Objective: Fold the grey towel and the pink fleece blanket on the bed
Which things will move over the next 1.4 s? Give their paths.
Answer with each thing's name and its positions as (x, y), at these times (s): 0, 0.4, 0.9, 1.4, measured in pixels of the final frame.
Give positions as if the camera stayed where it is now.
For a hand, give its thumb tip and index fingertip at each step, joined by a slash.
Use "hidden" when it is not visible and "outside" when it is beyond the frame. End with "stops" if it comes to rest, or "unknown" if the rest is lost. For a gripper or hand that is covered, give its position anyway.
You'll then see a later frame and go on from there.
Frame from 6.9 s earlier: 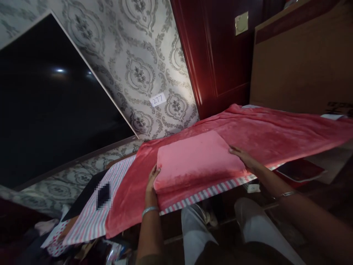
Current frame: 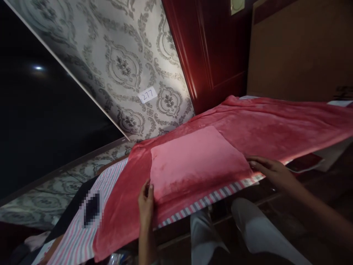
left hand: (152, 184)/(150, 180) (153, 201)/(150, 192) (155, 198)/(153, 196) (154, 194)/(155, 189)
right hand: (248, 162)/(242, 159) (250, 172)/(251, 172) (250, 177)/(251, 175) (253, 175)/(256, 176)

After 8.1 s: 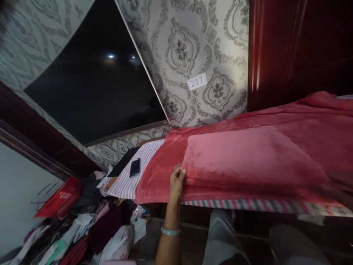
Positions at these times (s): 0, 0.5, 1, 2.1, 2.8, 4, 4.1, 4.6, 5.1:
folded pink fleece blanket: (245, 157) (245, 158) (239, 157) (240, 157) (241, 157) (238, 158) stops
left hand: (187, 169)/(187, 171) (184, 171)/(184, 177) (183, 163)/(187, 166) (187, 167)/(185, 169) (185, 166)/(184, 170) (215, 158)/(208, 147) (215, 160)/(207, 148) (219, 138)/(213, 134) (212, 138)/(206, 134)

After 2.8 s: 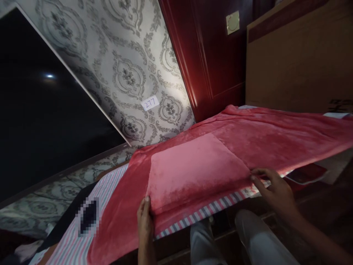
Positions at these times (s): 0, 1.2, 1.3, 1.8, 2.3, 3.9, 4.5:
left hand: (149, 196)/(151, 199) (179, 175)/(171, 165) (179, 177)/(171, 166) (177, 154)/(173, 151) (174, 154)/(169, 152) (189, 188)/(183, 173) (165, 193)/(163, 184)
right hand: (250, 174)/(250, 172) (198, 160)/(197, 150) (199, 162)/(198, 151) (190, 145)/(190, 138) (199, 148)/(200, 143) (206, 180)/(200, 168) (223, 178)/(216, 168)

